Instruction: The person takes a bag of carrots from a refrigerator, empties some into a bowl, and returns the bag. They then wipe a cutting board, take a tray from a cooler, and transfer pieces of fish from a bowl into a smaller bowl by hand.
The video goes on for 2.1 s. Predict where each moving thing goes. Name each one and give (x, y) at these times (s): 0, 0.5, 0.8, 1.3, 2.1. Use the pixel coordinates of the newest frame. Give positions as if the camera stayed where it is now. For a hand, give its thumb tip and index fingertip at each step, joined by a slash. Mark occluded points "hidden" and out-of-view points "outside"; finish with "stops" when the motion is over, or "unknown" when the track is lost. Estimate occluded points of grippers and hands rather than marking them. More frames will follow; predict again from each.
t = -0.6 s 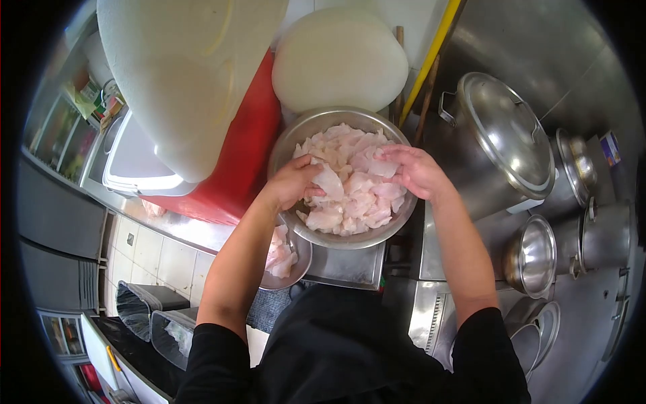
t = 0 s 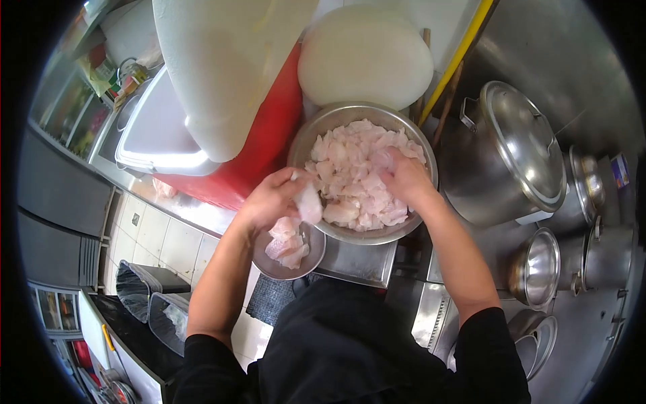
pale pink fish slice: (308, 201) (293, 250) stops
pale pink fish slice: (382, 162) (341, 187) (344, 197) (345, 184) (341, 193)
left hand: (305, 183)/(313, 182) (313, 201)/(316, 186) (330, 197)/(343, 182) (341, 178)/(348, 171) (337, 183)/(343, 178)
right hand: (382, 176)/(385, 159) (350, 190)/(343, 185) (353, 197)/(350, 182) (349, 185)/(349, 172) (355, 196)/(352, 181)

